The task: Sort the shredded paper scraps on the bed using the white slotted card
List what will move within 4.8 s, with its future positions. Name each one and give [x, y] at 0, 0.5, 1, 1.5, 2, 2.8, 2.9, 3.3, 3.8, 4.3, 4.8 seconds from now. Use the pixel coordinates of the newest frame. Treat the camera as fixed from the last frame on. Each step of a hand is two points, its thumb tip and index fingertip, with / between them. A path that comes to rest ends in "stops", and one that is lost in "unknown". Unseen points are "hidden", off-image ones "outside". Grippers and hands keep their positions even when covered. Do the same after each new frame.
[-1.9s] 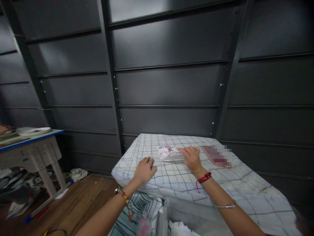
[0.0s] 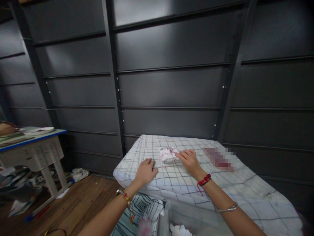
white slotted card: [177, 159] [177, 159] [177, 160] [177, 159] [175, 158] [168, 155] stops
right hand: [182, 156]/[175, 154] [184, 156]/[177, 155] [185, 156]/[178, 154] [184, 155]/[176, 154] [178, 153]/[173, 151] [172, 150]/[167, 150] [173, 151]/[167, 151] [174, 150]/[168, 150] [178, 151]/[171, 150] stops

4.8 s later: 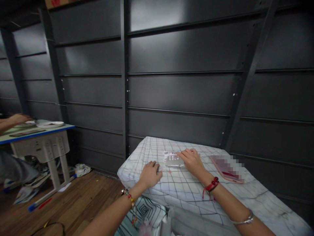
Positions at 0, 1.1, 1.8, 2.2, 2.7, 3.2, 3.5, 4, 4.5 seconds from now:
white slotted card: [175, 160] [173, 158] [173, 160] [174, 159] [174, 159] [173, 158] [172, 163] [172, 164] [185, 165]
left hand: [161, 171]/[159, 166] [161, 172]/[159, 166] [161, 172]/[161, 165] [160, 172]/[161, 167] [160, 172]/[161, 167] [160, 171]/[158, 166] [156, 169]/[155, 157] [152, 171]/[153, 156] [152, 174]/[152, 167]
right hand: [184, 156]/[176, 154] [181, 154]/[174, 153] [182, 155]/[175, 154] [182, 155]/[175, 154] [182, 155]/[176, 154] [180, 154]/[175, 153] [182, 159]/[174, 157] [184, 161]/[174, 159] [198, 164]/[188, 159]

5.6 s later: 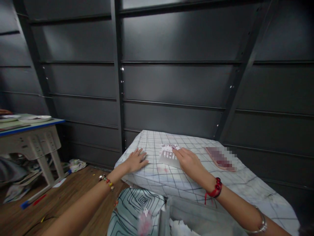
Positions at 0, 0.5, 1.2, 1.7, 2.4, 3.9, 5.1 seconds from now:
white slotted card: [170, 157] [169, 159] [153, 173] [184, 147] [185, 155] [178, 148] [181, 149]
left hand: [148, 162]/[146, 154] [146, 162]/[146, 155] [146, 162]/[146, 155] [146, 162]/[146, 155] [148, 161]/[152, 156] [153, 156]/[153, 151] [152, 156]/[153, 151]
right hand: [180, 156]/[172, 152] [179, 157]/[172, 153] [167, 168]/[158, 164] [194, 145]/[187, 140] [194, 153]/[191, 149] [187, 145]/[180, 139] [192, 147]/[183, 143]

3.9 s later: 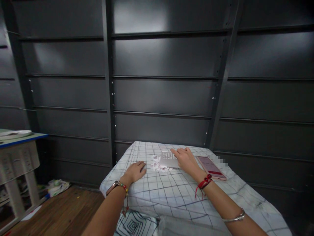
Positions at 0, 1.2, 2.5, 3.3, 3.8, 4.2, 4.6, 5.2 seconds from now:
white slotted card: [170, 159] [173, 161] [176, 159] [176, 163] [175, 161] [175, 162] [177, 164] [179, 163]
left hand: [145, 170]/[145, 164] [144, 170]/[145, 164] [144, 169]/[145, 164] [144, 169]/[145, 166] [142, 168]/[144, 165] [141, 168]/[143, 164] stops
right hand: [178, 156]/[171, 150] [183, 158]/[175, 154] [184, 155]/[179, 154] [185, 160]/[181, 159] [184, 158]/[180, 156] [186, 160]/[181, 160] [189, 162]/[181, 157] [190, 162]/[181, 157]

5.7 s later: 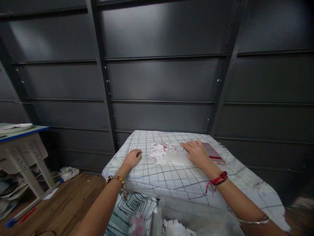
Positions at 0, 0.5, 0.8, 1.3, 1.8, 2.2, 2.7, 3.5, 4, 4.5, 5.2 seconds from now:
white slotted card: [177, 153] [177, 155] [178, 158] [177, 157] [179, 158] [180, 159] [177, 159] [175, 161] [175, 162] [182, 161] [179, 160]
right hand: [188, 149]/[180, 145] [188, 151]/[180, 147] [189, 152]/[180, 149] [189, 153]/[178, 149] [192, 153]/[181, 150] [193, 155]/[181, 152] [191, 156]/[179, 153] [189, 156]/[179, 153] [192, 157]/[180, 155] [196, 156]/[185, 153] [193, 157]/[182, 154]

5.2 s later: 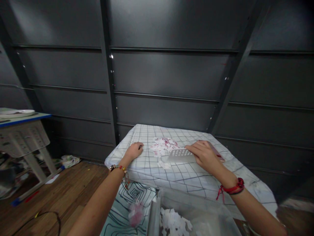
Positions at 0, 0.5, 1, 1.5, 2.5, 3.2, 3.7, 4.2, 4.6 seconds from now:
white slotted card: [181, 155] [183, 158] [182, 158] [181, 158] [173, 152] [175, 154] [174, 157] [187, 166] [182, 160]
left hand: [141, 148]/[144, 146] [141, 148]/[144, 146] [147, 153]/[151, 151] [151, 166]/[154, 158] [151, 165]/[155, 157] [151, 165]/[155, 157] [151, 165]/[155, 157] [153, 171]/[156, 155] [153, 171]/[156, 155]
right hand: [195, 152]/[184, 149] [196, 153]/[185, 151] [196, 154]/[186, 152] [197, 154]/[186, 151] [187, 149]/[176, 145] [190, 152]/[179, 149] [189, 153]/[178, 151] [200, 157]/[192, 159] [197, 156]/[188, 155]

